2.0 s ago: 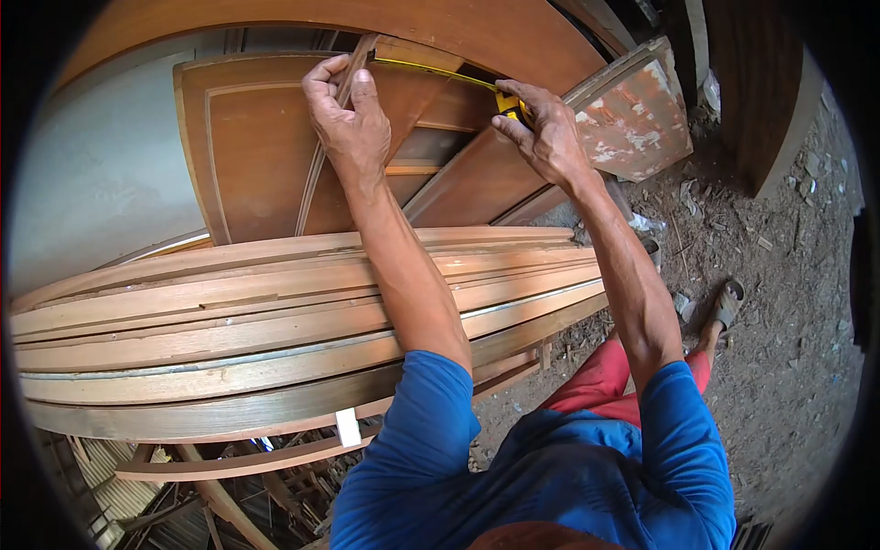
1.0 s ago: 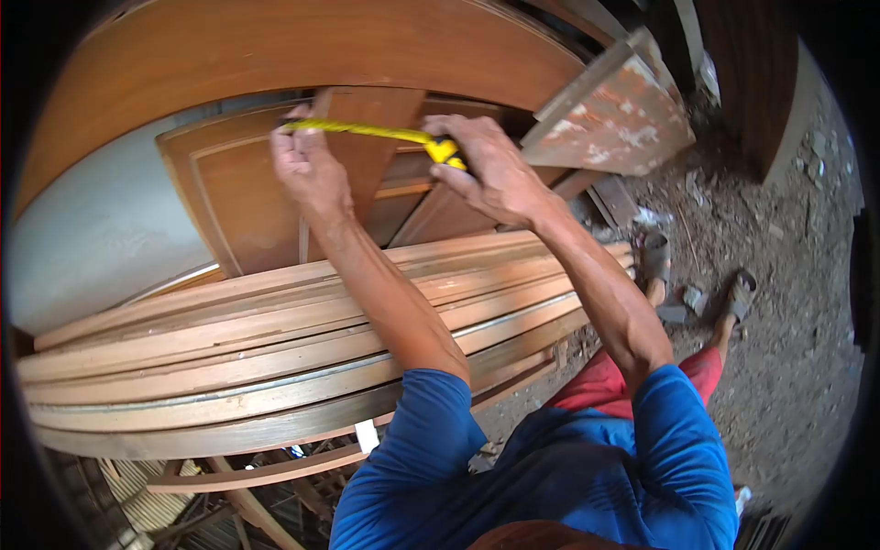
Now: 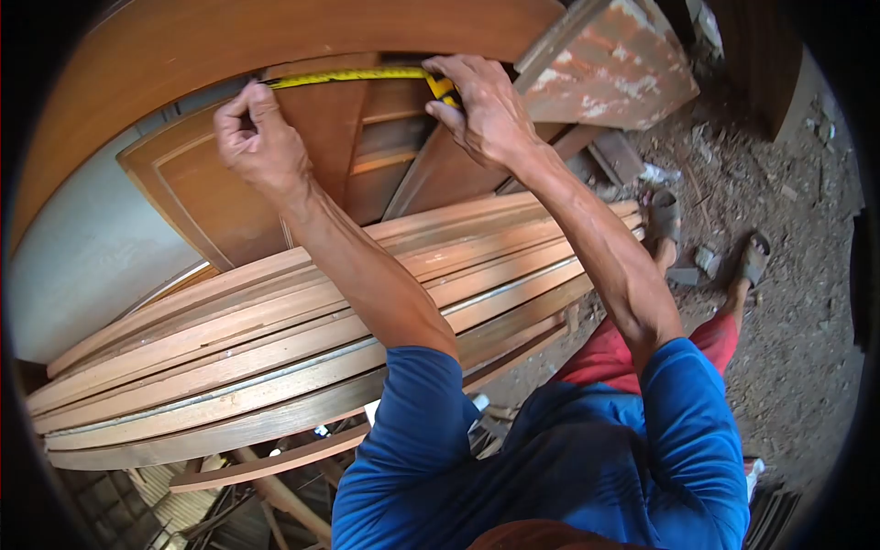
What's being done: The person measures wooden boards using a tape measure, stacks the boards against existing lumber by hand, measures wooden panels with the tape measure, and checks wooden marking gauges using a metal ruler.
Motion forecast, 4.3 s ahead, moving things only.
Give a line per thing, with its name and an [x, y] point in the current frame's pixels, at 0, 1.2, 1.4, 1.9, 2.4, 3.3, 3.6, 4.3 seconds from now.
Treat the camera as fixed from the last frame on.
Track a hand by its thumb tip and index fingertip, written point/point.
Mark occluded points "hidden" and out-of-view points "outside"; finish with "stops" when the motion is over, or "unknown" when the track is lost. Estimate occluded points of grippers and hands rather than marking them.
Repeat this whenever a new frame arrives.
yellow tape measure: [441, 88] [464, 91] [457, 90] [438, 87] [450, 87] [451, 85] [452, 86] [426, 106]
left hand: [260, 85]/[257, 90] [262, 107]/[250, 96] [267, 103]/[258, 94] [268, 97]/[258, 91] [272, 81]/[265, 91] [271, 84]/[265, 93] [261, 98]/[248, 96] [258, 100]/[257, 104]
right hand: [438, 102]/[435, 64] [462, 104]/[453, 67] [456, 105]/[446, 69] [448, 102]/[438, 65] [446, 97]/[445, 62] [445, 96]/[447, 59] [448, 97]/[443, 64] [434, 120]/[424, 83]

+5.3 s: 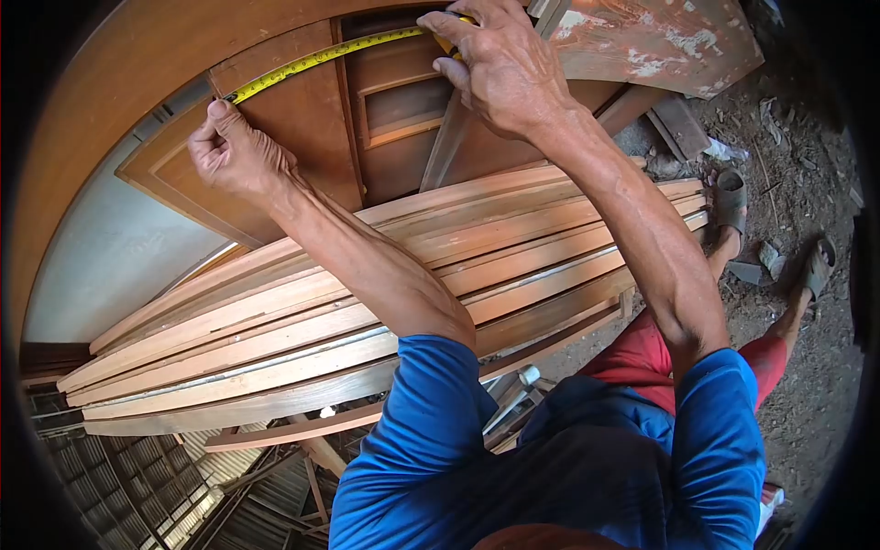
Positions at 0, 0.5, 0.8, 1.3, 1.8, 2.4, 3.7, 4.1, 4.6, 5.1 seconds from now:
yellow tape measure: [454, 33] [444, 38] [461, 103] [788, 455] hidden hidden hidden hidden hidden hidden
left hand: [219, 101]/[225, 115] [219, 99]/[225, 114] [186, 125]/[209, 99] [185, 71]/[208, 74] [255, 1]/[228, 65] unknown
right hand: [451, 57]/[436, 14] [450, 56]/[433, 16] [460, 123]/[438, 61] [791, 449]/[789, 451] unknown

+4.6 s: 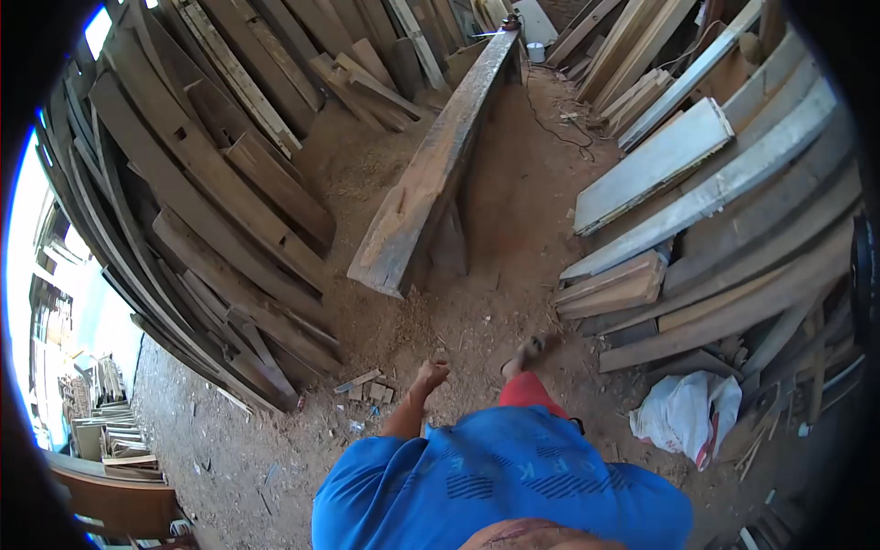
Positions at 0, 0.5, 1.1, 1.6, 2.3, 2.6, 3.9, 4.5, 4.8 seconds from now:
yellow tape measure: [584, 344] [590, 220] [584, 186] [582, 140] [577, 98] [547, 58] [545, 77] [537, 71] [537, 71]
left hand: [447, 370]/[447, 366] [480, 273]/[479, 276] [492, 14]/[520, 17] outside [523, 85]/[522, 91] [543, 48]/[550, 55] [553, 72]/[548, 74] [546, 70]/[541, 71] [545, 70]/[541, 71]
right hand: [568, 423]/[573, 429] [583, 205]/[585, 213] [573, 176]/[575, 182] [558, 150]/[560, 157] [572, 90]/[575, 97] [547, 53]/[546, 56] [592, 101]/[594, 104] [587, 114]/[590, 118] [595, 114]/[598, 118]

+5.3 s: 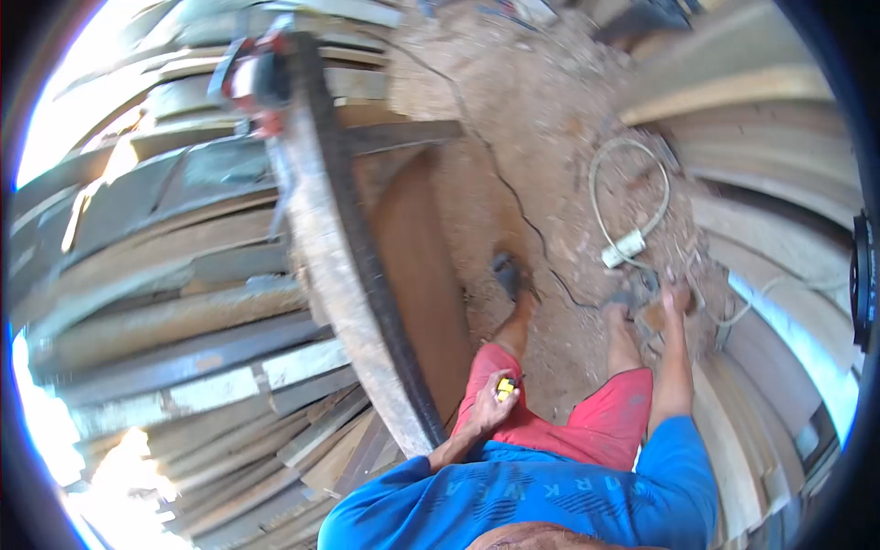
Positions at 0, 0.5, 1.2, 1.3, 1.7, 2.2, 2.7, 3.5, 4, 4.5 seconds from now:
yellow tape measure: [505, 389] [341, 322] [343, 329] stops
light wooden marking gauge: [656, 315] [625, 350] [283, 392] [288, 396] [290, 393] [313, 380] [325, 349] [336, 366] [322, 376] [265, 387]
darker wooden marking gauge: hidden hidden [273, 468] [274, 468] [219, 359] [319, 290] [322, 275] stops
metal try square ruler with black handle: [283, 203] [283, 203] [283, 203] [283, 203] [283, 203] [283, 203] [283, 203] [283, 203] [174, 236] [473, 358]
left hand: [516, 392]/[507, 373] [356, 327]/[324, 312] [268, 394]/[280, 373] [276, 398]/[285, 373] [271, 410]/[275, 387] [282, 391]/[288, 382] [292, 360]/[297, 353] [297, 373]/[301, 368] [294, 385]/[296, 380] [248, 399]/[249, 391]
right hand: [666, 272]/[675, 276] [611, 308]/[622, 319] [272, 473]/[269, 464] [273, 473]/[267, 461] [200, 300]/[203, 294] [314, 212]/[320, 224] [322, 223]/[330, 228] [274, 213]/[271, 200] [175, 272]/[189, 264] [472, 394]/[475, 404]

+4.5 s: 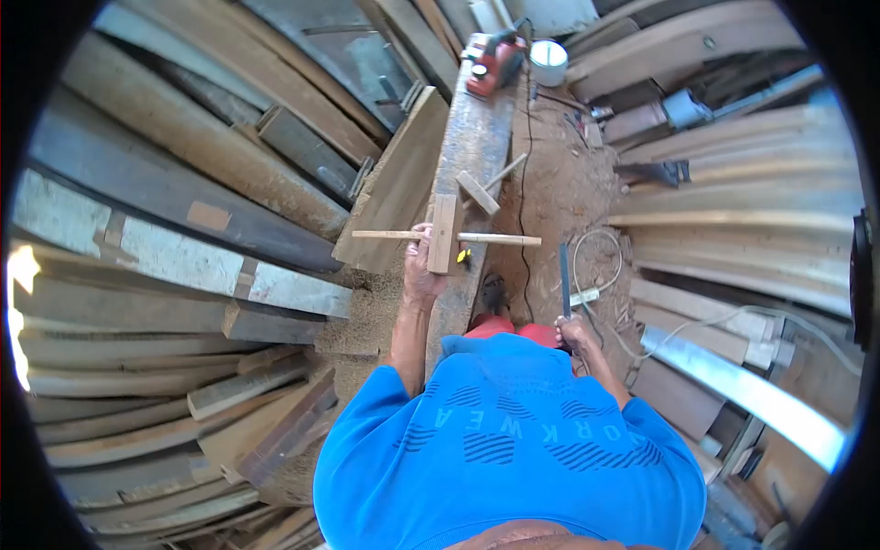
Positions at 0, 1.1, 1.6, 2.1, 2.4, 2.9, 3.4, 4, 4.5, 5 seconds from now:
light wooden marking gauge: [444, 235] [514, 318] [448, 308] [436, 317] [436, 319] [442, 324] [436, 327] [429, 312] [425, 309] [417, 306]
metal try square ruler with black handle: [565, 289] [603, 344] [531, 327] [540, 357] [546, 360] [553, 360] [537, 363] [492, 375] [477, 364] [469, 356]
left hand: [427, 235]/[434, 228] [501, 294]/[517, 283] [436, 299]/[450, 276] [424, 307]/[440, 280] [425, 306]/[444, 286] [432, 306]/[447, 298] [424, 309]/[458, 299] [419, 303]/[444, 288] [415, 298]/[437, 296] [410, 292]/[431, 304]
right hand: [559, 314]/[556, 324] [561, 379]/[557, 370] [494, 363]/[491, 354] [496, 380]/[493, 369] [502, 389]/[497, 376] [506, 388]/[502, 379] [485, 398]/[493, 382] [508, 413]/[509, 421] [494, 393]/[499, 401] [486, 377]/[492, 388]

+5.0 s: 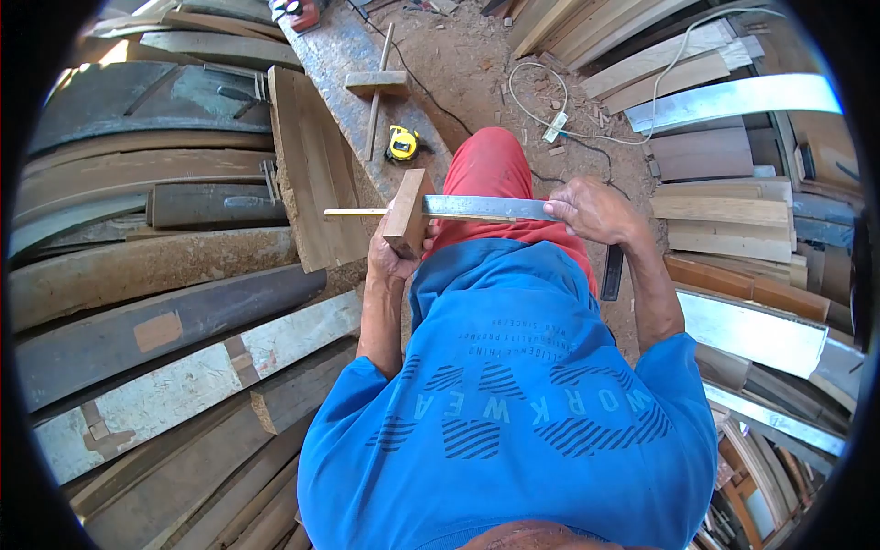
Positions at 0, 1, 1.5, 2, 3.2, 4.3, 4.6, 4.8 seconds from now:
light wooden marking gauge: [408, 213] [393, 223] [389, 224] [387, 223] [403, 205] [393, 200] stops
metal try square ruler with black handle: [509, 209] [477, 209] [469, 206] [467, 206] [473, 135] [481, 122] [491, 115] [503, 112]
left hand: [388, 205]/[420, 199] [374, 215]/[403, 210] [371, 218]/[395, 210] [367, 216]/[392, 205] [381, 198]/[389, 177] [375, 199]/[366, 168] [378, 206]/[377, 169] [381, 207]/[379, 169]
right hand: [549, 206]/[565, 217] [514, 201]/[539, 216] [503, 198]/[526, 208] [503, 198]/[526, 209] [508, 191]/[509, 197] [510, 189]/[507, 183] [512, 195]/[509, 188] [515, 195]/[511, 187]

